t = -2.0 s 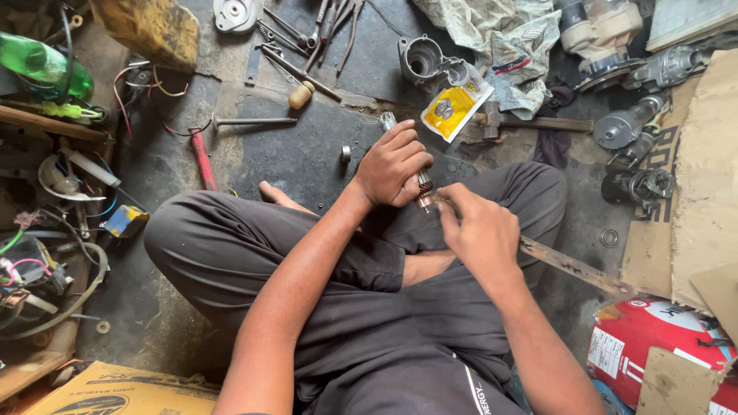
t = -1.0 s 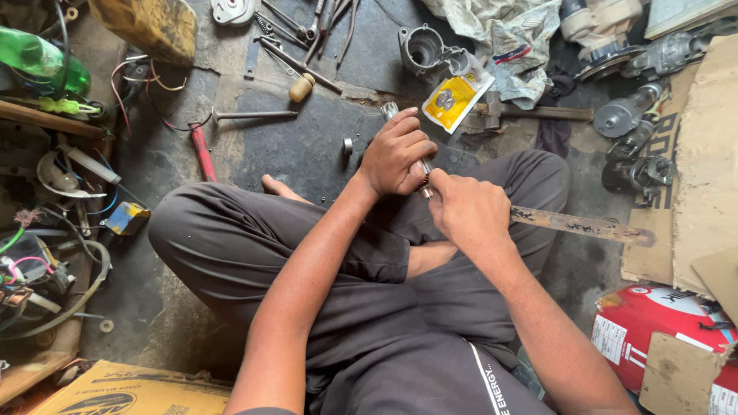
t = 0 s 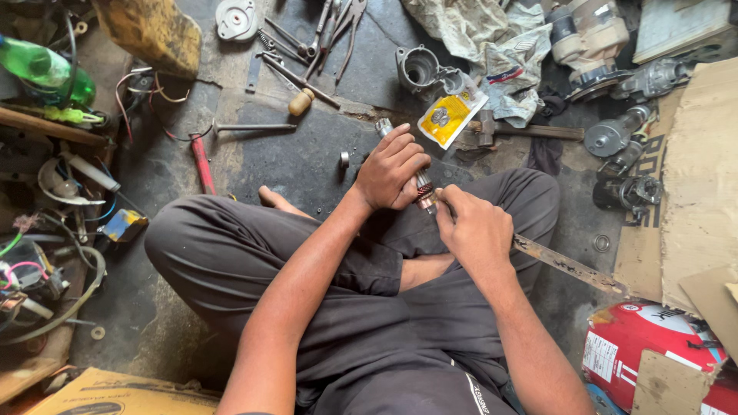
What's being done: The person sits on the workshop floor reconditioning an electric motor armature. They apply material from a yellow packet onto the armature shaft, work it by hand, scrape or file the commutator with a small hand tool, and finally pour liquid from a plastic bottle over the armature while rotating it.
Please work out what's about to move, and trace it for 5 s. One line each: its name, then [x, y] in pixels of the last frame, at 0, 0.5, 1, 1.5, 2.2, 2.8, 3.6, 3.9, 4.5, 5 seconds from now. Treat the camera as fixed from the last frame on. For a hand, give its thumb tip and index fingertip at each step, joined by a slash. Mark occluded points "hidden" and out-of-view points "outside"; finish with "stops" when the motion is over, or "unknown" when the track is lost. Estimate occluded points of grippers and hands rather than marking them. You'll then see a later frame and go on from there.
long rusty hacksaw blade: [536, 250] [535, 239] [562, 279] [531, 248] [539, 238] [538, 228] [531, 256] [534, 244] [535, 234] [568, 204]
left hand: [415, 182]/[423, 160] [420, 177]/[422, 167] [420, 173]/[422, 164] [418, 173]/[423, 162] [421, 177]/[423, 163] [424, 184]/[425, 168] [418, 169]/[422, 155] [424, 160]/[422, 153] stops
right hand: [438, 205]/[443, 198] [434, 203]/[441, 199] [457, 274]/[446, 255] [439, 202]/[443, 197] [438, 201]/[442, 197] [437, 207]/[441, 204] [442, 199]/[445, 193] [441, 192]/[444, 190] [436, 193]/[443, 190] [454, 229]/[460, 227]

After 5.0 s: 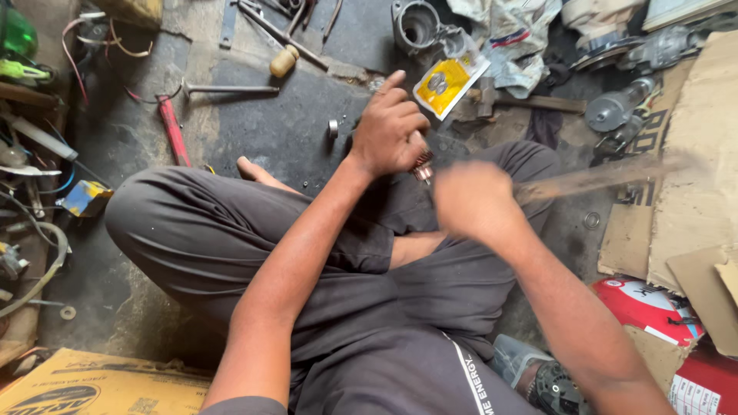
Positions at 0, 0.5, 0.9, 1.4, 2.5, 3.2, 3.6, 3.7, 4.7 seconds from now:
long rusty hacksaw blade: [571, 183] [544, 238] [529, 222] [545, 218] [532, 223] [540, 217] [555, 186] [556, 203] [535, 211]
left hand: [417, 132]/[420, 128] [417, 134]/[418, 125] [414, 133]/[418, 126] [416, 133]/[418, 126] [418, 134]/[422, 118] [419, 131]/[419, 119] [427, 147]/[425, 130] [422, 135]/[421, 120] [418, 132]/[417, 117]
right hand: [450, 207]/[456, 205] [453, 180]/[457, 176] [433, 170]/[441, 170] [435, 168]/[446, 171] [438, 166]/[450, 168] [436, 165]/[449, 167] [455, 212]/[460, 210] [461, 228]/[463, 224] [435, 165]/[449, 168]

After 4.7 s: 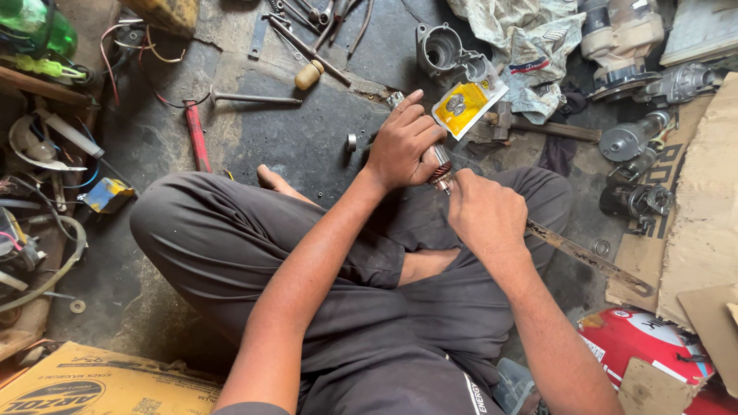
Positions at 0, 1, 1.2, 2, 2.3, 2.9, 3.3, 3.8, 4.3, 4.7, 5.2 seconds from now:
long rusty hacksaw blade: [549, 237] [570, 251] [546, 243] [552, 236] [583, 209] [553, 246] [543, 241] [543, 249] [546, 245] [568, 232] [566, 250]
left hand: [437, 152]/[437, 137] [431, 148]/[439, 130] [440, 133]/[443, 120] [448, 131]/[443, 130] [444, 131]/[438, 133] [443, 131]/[441, 130] stops
right hand: [452, 185]/[464, 189] [482, 181]/[487, 177] [461, 184]/[464, 180] [454, 177]/[462, 179] [459, 184]/[466, 187] [464, 183]/[467, 182] [454, 181]/[460, 180] [454, 182]/[465, 185] [451, 181]/[463, 164] [454, 184]/[460, 184] [472, 255]/[475, 250]

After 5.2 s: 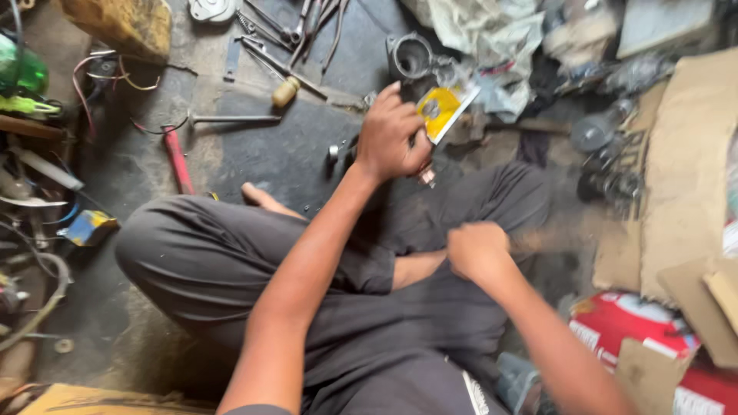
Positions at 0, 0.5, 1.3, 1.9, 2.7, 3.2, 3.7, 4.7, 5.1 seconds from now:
long rusty hacksaw blade: [549, 239] [524, 238] [527, 224] [591, 251] [529, 226] [533, 220] [529, 224] [542, 210] [525, 219]
right hand: [460, 253]/[463, 248] [441, 182]/[444, 181] [431, 177]/[442, 181] [484, 234]/[489, 229] [436, 178]/[440, 175] [435, 177]/[441, 175] [436, 179]/[443, 179] [438, 178]/[444, 182] [438, 178]/[443, 175]

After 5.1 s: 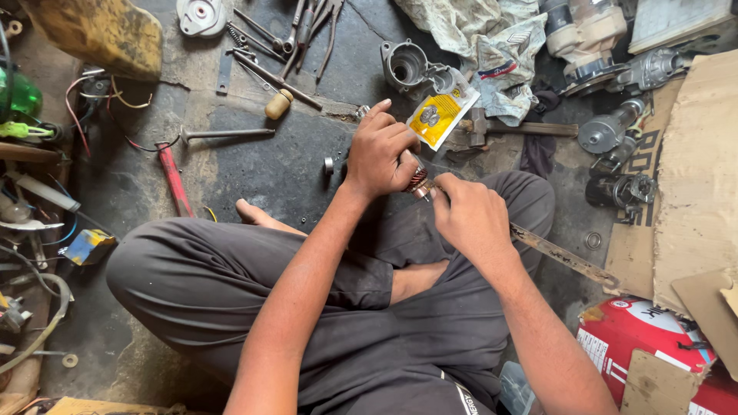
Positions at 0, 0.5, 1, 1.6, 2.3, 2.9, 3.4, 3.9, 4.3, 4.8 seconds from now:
long rusty hacksaw blade: [525, 235] [537, 227] [556, 214] [560, 255] [530, 244] [529, 248] [539, 207] [549, 229] [559, 249] [572, 278]
right hand: [435, 192]/[440, 189] [433, 192]/[438, 188] [435, 191]/[442, 190] [465, 202]/[469, 194] [434, 194]/[438, 192] [433, 191]/[441, 195] [452, 257]/[458, 253] outside/[427, 397] outside/[453, 414] [470, 200]/[480, 186]

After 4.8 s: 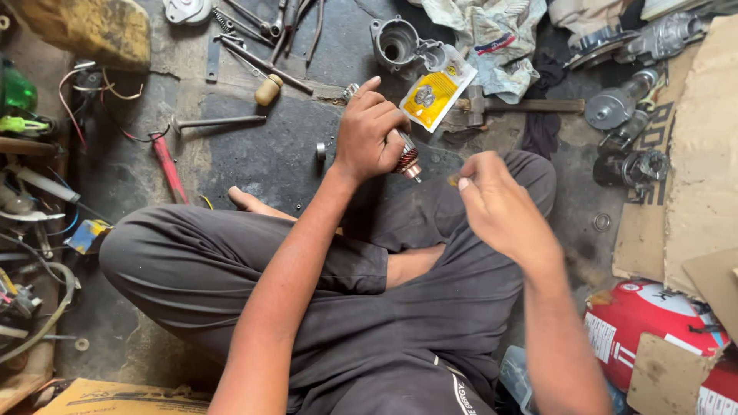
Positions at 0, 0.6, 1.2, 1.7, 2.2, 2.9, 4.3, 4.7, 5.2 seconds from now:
long rusty hacksaw blade: [565, 258] [524, 218] [533, 208] [607, 225] [523, 227] [521, 209] [525, 222] stops
right hand: [459, 180]/[470, 166] [425, 170]/[431, 163] [420, 168]/[427, 166] [468, 217]/[475, 215] [428, 176]/[428, 167] [420, 171]/[417, 168] [426, 174]/[427, 166] stops

